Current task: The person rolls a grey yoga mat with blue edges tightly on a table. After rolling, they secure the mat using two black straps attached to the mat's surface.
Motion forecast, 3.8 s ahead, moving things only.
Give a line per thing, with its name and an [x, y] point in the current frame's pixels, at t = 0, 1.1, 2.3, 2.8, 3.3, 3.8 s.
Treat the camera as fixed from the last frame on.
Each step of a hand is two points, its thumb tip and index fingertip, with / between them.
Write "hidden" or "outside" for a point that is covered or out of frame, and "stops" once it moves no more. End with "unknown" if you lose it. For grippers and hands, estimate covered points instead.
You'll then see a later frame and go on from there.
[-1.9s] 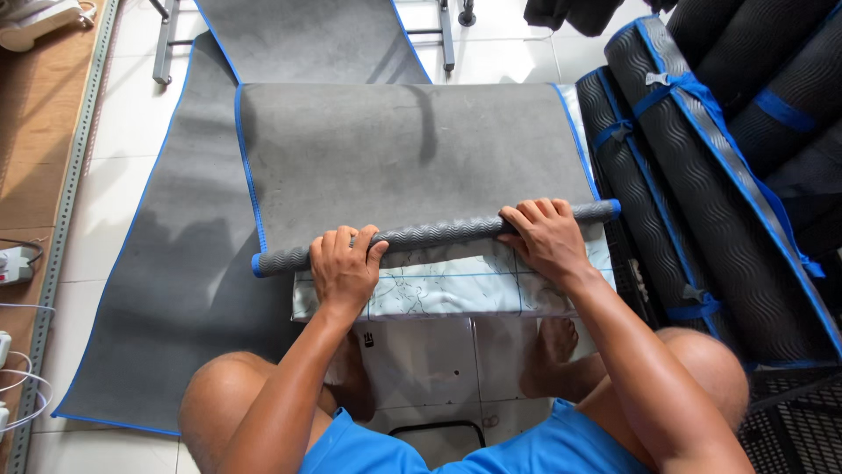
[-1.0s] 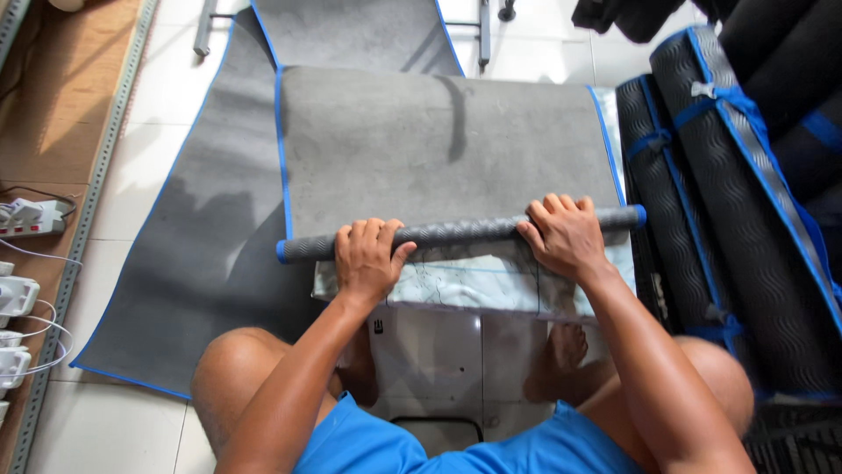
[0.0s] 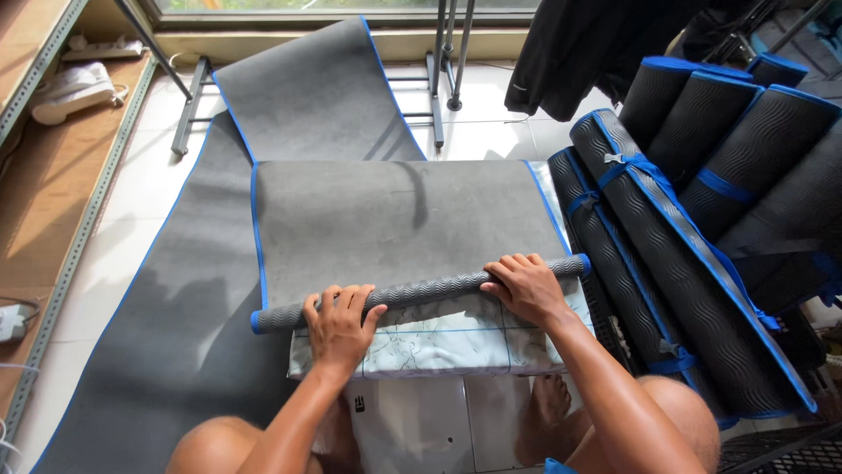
grey yoga mat with blue edges: [408, 226] [437, 229] [411, 236] [402, 235] stops
left hand: [385, 308]/[369, 292] [417, 305]/[401, 284] [381, 314]/[361, 301] [371, 305]/[351, 300] [377, 318]/[351, 298] [373, 303]/[350, 296]
right hand: [483, 285]/[488, 271] [515, 293]/[528, 289] [481, 299]/[484, 278] [466, 302]/[473, 275] [465, 298]/[475, 277] [469, 300]/[474, 269]

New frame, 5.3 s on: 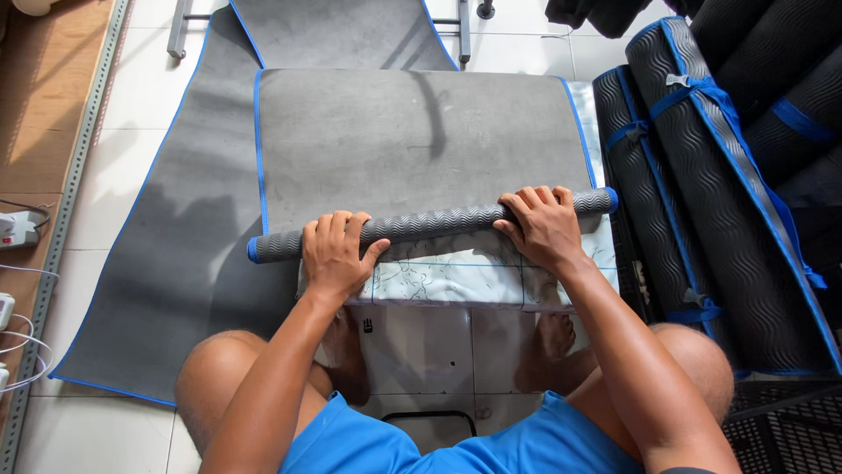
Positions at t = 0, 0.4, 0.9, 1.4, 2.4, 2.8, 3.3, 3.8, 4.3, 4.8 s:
right hand: [494, 221]/[502, 201] [491, 221]/[503, 202] [499, 233]/[507, 199] [498, 220]/[504, 202] [498, 237]/[506, 193] [498, 225]/[506, 202] [501, 231]/[511, 199] [497, 227]/[508, 213] [498, 240]/[507, 204] [497, 235]/[509, 194]

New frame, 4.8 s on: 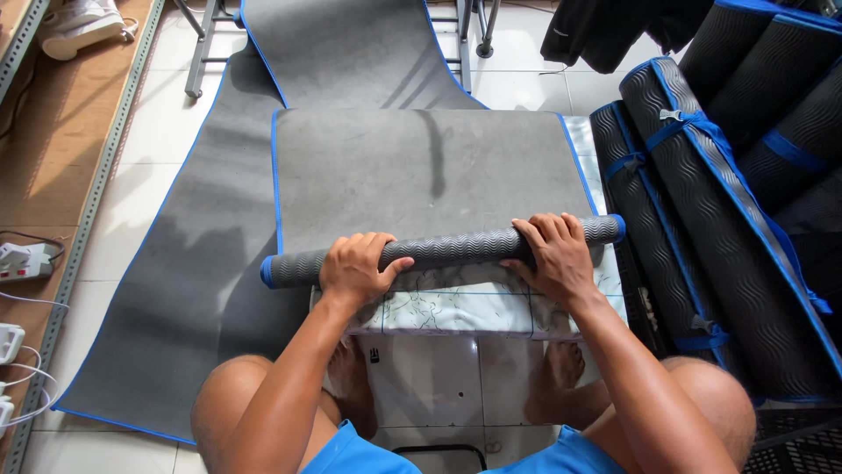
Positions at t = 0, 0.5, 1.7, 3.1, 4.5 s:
left hand: [411, 263]/[390, 245] [417, 279]/[389, 251] [418, 273]/[396, 254] [411, 283]/[394, 255] [302, 265]/[251, 264]
right hand: [505, 264]/[515, 223] [506, 258]/[515, 236] [509, 270]/[518, 234] [496, 279]/[510, 242] [488, 273]/[506, 241]

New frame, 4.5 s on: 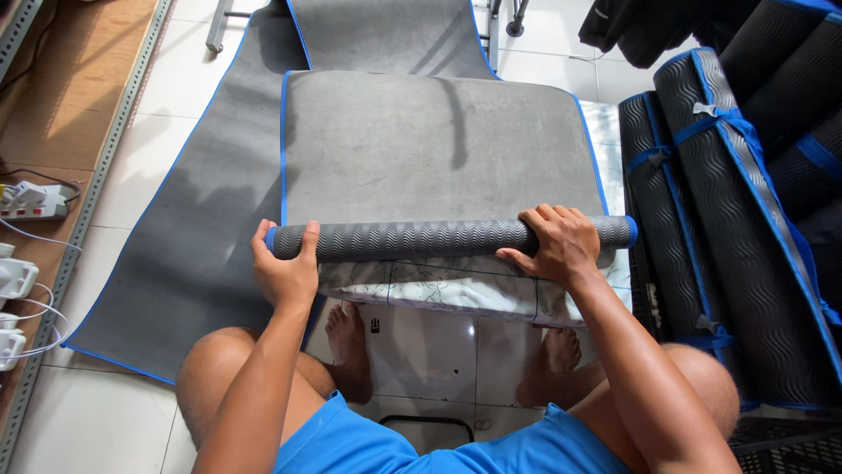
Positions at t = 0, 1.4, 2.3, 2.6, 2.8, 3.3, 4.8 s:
left hand: [316, 227]/[266, 221] [324, 227]/[319, 231] [327, 228]/[304, 218] [328, 229]/[303, 215] [329, 225]/[301, 202] [435, 252]/[414, 221] [444, 277]/[428, 230]
right hand: [500, 252]/[522, 222] [589, 214]/[592, 217] [546, 238]/[575, 217] [502, 268]/[529, 221] [507, 259]/[526, 221] [502, 257]/[520, 204] [508, 253]/[524, 241]

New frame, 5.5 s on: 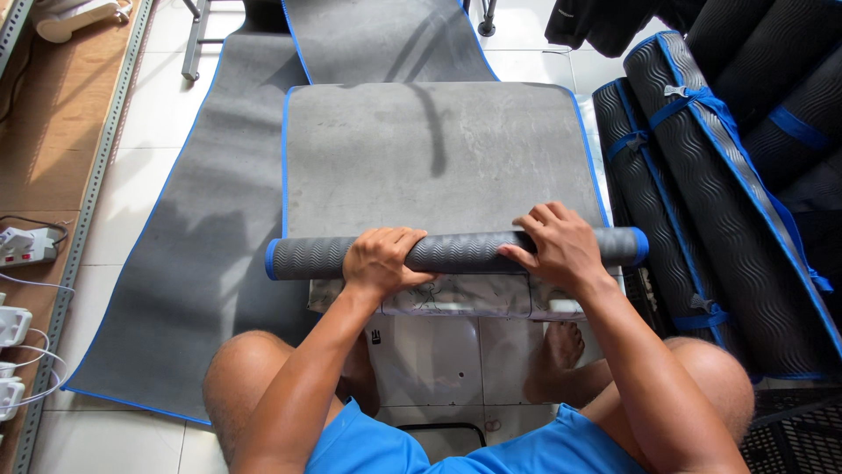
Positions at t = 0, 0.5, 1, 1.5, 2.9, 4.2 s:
left hand: [434, 278]/[422, 237] [431, 273]/[415, 231] [426, 270]/[411, 221] [443, 265]/[406, 222] [444, 267]/[413, 231] [438, 277]/[424, 232]
right hand: [504, 247]/[517, 225] [496, 270]/[506, 225] [496, 264]/[504, 221] [495, 263]/[505, 217] [487, 278]/[497, 231] [495, 275]/[503, 215]

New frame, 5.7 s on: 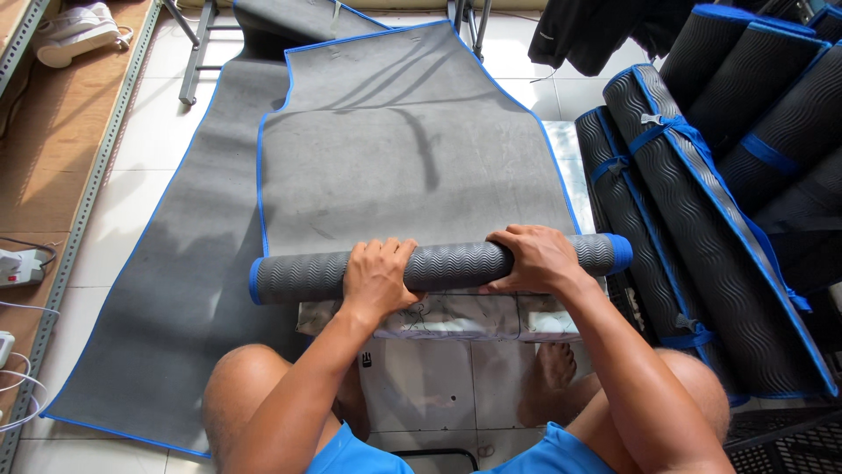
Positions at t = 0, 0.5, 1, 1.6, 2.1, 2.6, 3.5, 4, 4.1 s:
left hand: [420, 299]/[410, 250] [428, 293]/[412, 239] [423, 296]/[410, 243] [424, 289]/[404, 238] [361, 263]/[326, 253] [310, 259]/[324, 251] [302, 267]/[265, 242] [301, 268]/[250, 242] [301, 271]/[246, 246]
right hand: [486, 296]/[489, 244] [484, 292]/[491, 242] [483, 294]/[488, 240] [482, 294]/[488, 240] [477, 280]/[489, 240] [579, 236]/[602, 225] [578, 235]/[601, 226] [585, 227]/[598, 215] [583, 228]/[598, 215]

